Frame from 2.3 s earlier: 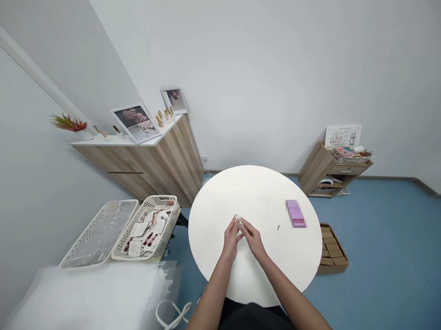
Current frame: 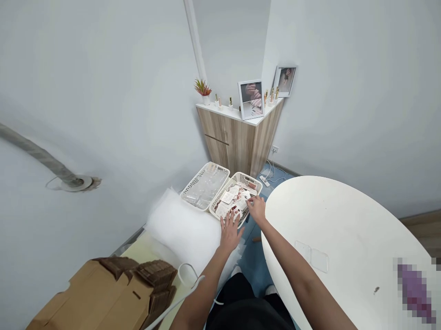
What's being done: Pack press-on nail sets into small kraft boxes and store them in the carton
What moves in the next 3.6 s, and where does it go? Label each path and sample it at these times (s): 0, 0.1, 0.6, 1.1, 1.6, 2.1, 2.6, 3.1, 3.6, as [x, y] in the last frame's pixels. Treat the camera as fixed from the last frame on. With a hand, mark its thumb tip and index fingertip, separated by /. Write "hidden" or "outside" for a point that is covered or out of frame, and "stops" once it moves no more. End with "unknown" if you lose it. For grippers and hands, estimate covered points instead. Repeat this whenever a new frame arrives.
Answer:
white card of reddish press-on nails: [246, 196] [243, 195] [243, 199] [269, 218] [309, 246] [305, 248] [302, 247] [305, 253] [306, 261]
left hand: [244, 226]/[242, 215] [244, 226]/[242, 215] [244, 226]/[240, 214] [262, 213]/[261, 211] [305, 244]/[299, 243] [299, 245]/[298, 248] [296, 246]/[293, 244] [303, 257]/[299, 261] [300, 265]/[305, 255]
right hand: [248, 200]/[248, 202] [245, 198]/[245, 200] [247, 197]/[246, 200] [278, 221]/[277, 225] [319, 241]/[318, 245] [333, 261]/[328, 261] [330, 266]/[328, 262] [329, 260]/[325, 253] [312, 273]/[304, 260]

